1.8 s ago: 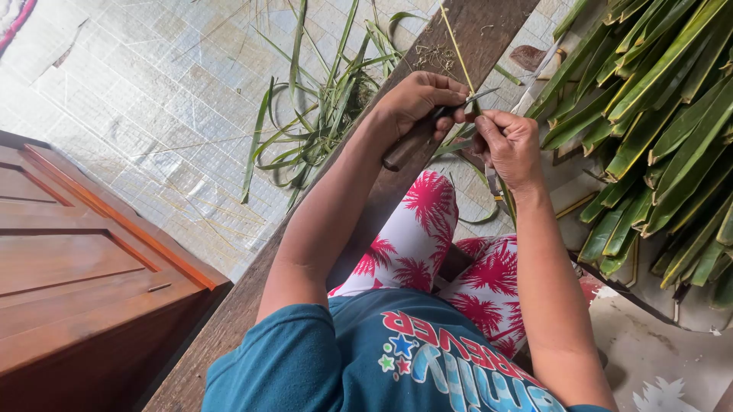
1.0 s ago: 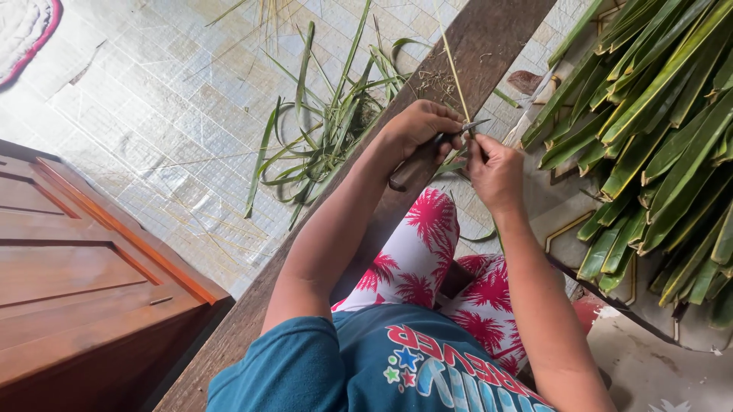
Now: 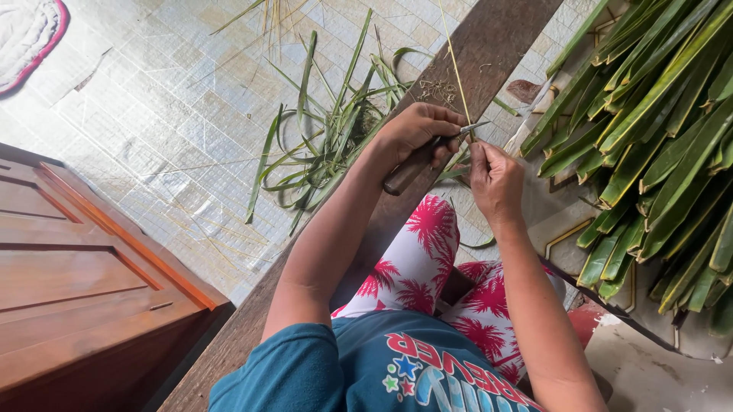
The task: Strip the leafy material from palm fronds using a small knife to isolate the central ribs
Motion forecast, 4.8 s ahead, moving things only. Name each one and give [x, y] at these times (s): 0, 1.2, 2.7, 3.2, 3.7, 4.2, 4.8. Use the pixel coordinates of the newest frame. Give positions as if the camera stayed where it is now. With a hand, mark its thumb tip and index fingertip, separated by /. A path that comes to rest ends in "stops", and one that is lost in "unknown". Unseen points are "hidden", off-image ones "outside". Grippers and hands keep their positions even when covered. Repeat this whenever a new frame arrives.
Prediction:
small knife with wooden handle: [431, 150] [430, 157] [409, 125] [433, 145] [433, 147] [432, 144] [437, 153]
thin palm leaf rib: [470, 124] [472, 129] [468, 138] [482, 133] [483, 131] [481, 129] [474, 126]
left hand: [455, 130]/[462, 125] [458, 136]/[464, 132] [434, 92]/[440, 91] [457, 122]/[467, 116] [459, 126]/[467, 121] [456, 117]/[464, 111] [460, 134]/[466, 130]
right hand: [474, 144]/[465, 143] [476, 147]/[470, 144] [472, 159]/[468, 151] [487, 148]/[474, 149] [483, 147]/[479, 146] [482, 148]/[475, 146] [474, 148]/[467, 142]

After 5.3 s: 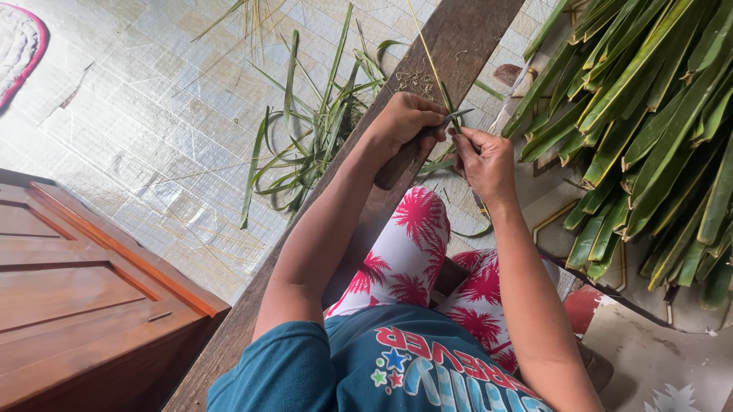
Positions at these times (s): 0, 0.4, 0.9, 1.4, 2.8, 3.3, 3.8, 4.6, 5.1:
small knife with wooden handle: [419, 141] [387, 110] [419, 145] [407, 131] [378, 93] [423, 135] [425, 143] [421, 144] [417, 141]
left hand: [439, 120]/[444, 115] [401, 80]/[402, 75] [440, 123]/[447, 120] [428, 106]/[434, 103] [384, 58]/[386, 52] [445, 112]/[451, 109] [445, 124]/[450, 118] [443, 120]/[446, 120] [437, 120]/[439, 117]
right hand: [455, 137]/[449, 133] [452, 141]/[446, 137] [457, 136]/[453, 131] [453, 140]/[449, 133] [450, 141]/[445, 135] [477, 123]/[460, 129] [458, 129]/[448, 140] [453, 133]/[452, 146] [447, 133]/[447, 130]

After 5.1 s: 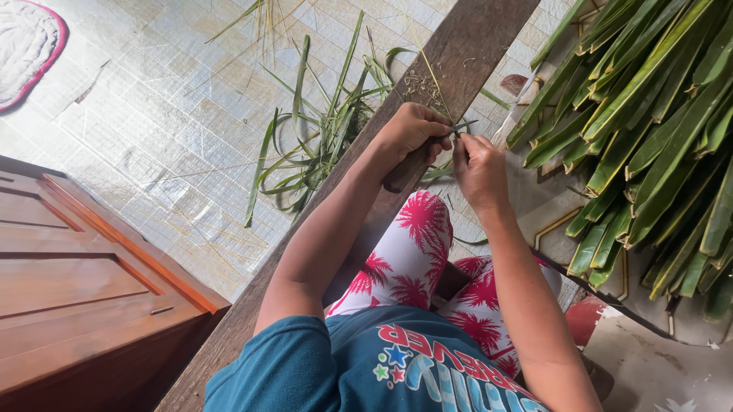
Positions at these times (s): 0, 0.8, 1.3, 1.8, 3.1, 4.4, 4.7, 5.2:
small knife with wooden handle: [426, 148] [401, 106] [428, 142] [427, 143] [434, 154] [421, 139] [433, 145] [428, 139]
thin palm leaf rib: [451, 121] [454, 127] [456, 122] [451, 117] [467, 128] stops
left hand: [446, 129]/[448, 125] [410, 76]/[417, 69] [447, 123]/[448, 121] [445, 124]/[451, 120] [456, 135]/[458, 132] [442, 118]/[452, 109] [452, 127]/[459, 120] [449, 117]/[455, 110]
right hand: [456, 141]/[456, 138] [457, 144]/[455, 138] [461, 138]/[457, 136] [456, 141]/[452, 138] [469, 152]/[475, 140] stops

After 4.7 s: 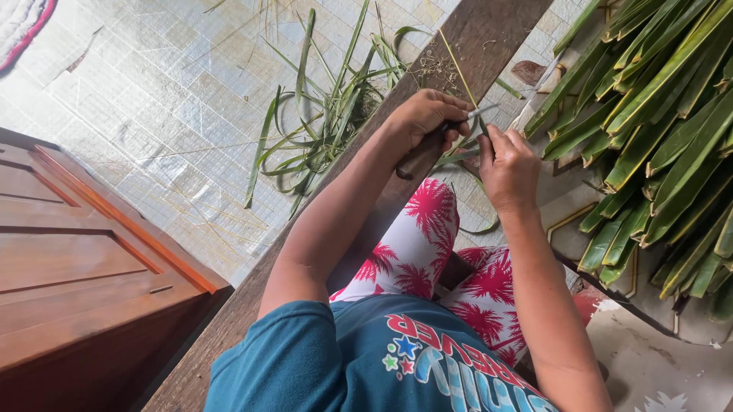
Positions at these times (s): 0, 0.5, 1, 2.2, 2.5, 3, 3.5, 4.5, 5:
small knife with wooden handle: [441, 133] [436, 125] [428, 117] [427, 116] [443, 127] [422, 105] [446, 130] [441, 128] [414, 100]
left hand: [463, 114]/[470, 107] [460, 104]/[466, 97] [452, 88]/[463, 82] [453, 90]/[465, 84] [469, 106]/[479, 102] [444, 72]/[448, 61] [471, 111]/[479, 106] [468, 109]/[475, 108] [436, 61]/[447, 56]
right hand: [478, 137]/[486, 125] [482, 136]/[486, 125] [482, 143]/[486, 131] [483, 139]/[484, 129] [490, 131]/[486, 131] [489, 133]/[481, 133] [499, 126]/[487, 133] [484, 130]/[477, 135] [486, 136]/[475, 137]

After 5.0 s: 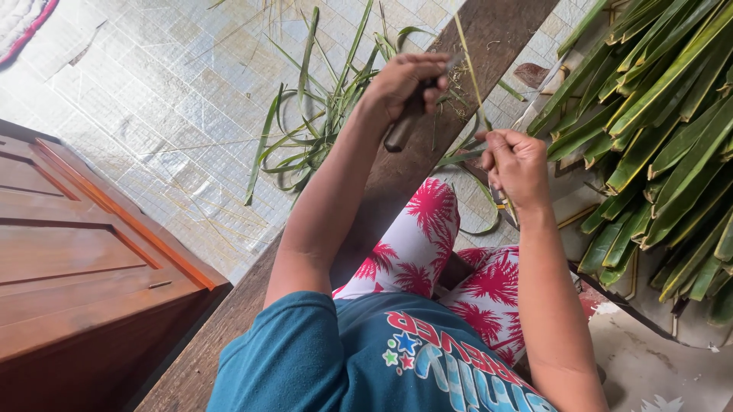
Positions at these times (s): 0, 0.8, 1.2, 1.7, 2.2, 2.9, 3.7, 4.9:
small knife with wooden handle: [417, 101] [442, 122] [453, 130] [431, 110] [448, 134] [414, 83] [446, 129] [430, 110]
left hand: [439, 62]/[450, 58] [471, 95]/[483, 88] [481, 109]/[486, 105] [459, 79]/[469, 79] [478, 115]/[486, 112] [424, 41]/[434, 32] [471, 109]/[482, 102] [454, 85]/[459, 83]
right hand: [488, 137]/[477, 138] [510, 125]/[490, 128] [511, 123]/[492, 126] [505, 132]/[486, 136] [505, 127]/[490, 133] [501, 136]/[484, 143] [495, 129]/[486, 132] [487, 140]/[478, 141]

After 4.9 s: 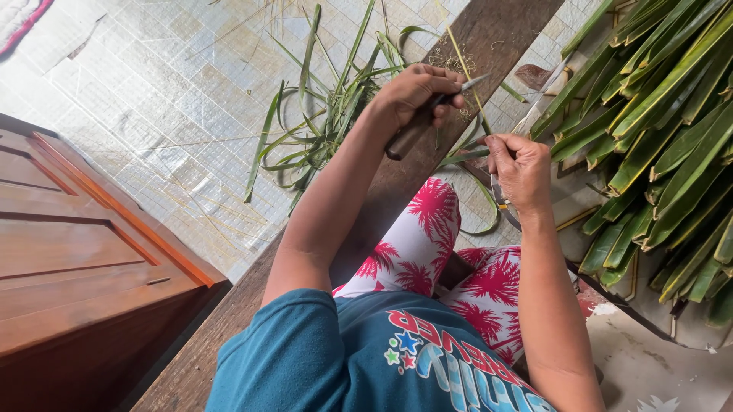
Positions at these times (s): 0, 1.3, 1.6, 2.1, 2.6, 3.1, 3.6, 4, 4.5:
small knife with wooden handle: [433, 110] [432, 111] [407, 87] [455, 130] [433, 112] [455, 132] [450, 127] [450, 135] [449, 137]
thin palm leaf rib: [483, 119] [484, 119] [480, 125] [498, 113] [491, 125] [499, 116] [492, 114] [481, 108] [483, 108]
left hand: [457, 86]/[462, 84] [459, 88]/[467, 86] [427, 44]/[436, 44] [483, 112]/[494, 108] [459, 84]/[467, 79] [480, 112]/[487, 109] [471, 103]/[478, 97] [473, 117]/[478, 112] [473, 119]/[475, 113]
right hand: [489, 141]/[481, 142] [494, 143]/[495, 135] [494, 151]/[494, 143] [504, 137]/[495, 142] [501, 143]/[489, 152] [502, 139]/[493, 150] [499, 133]/[483, 140] [480, 129]/[468, 140] [487, 126]/[478, 141]

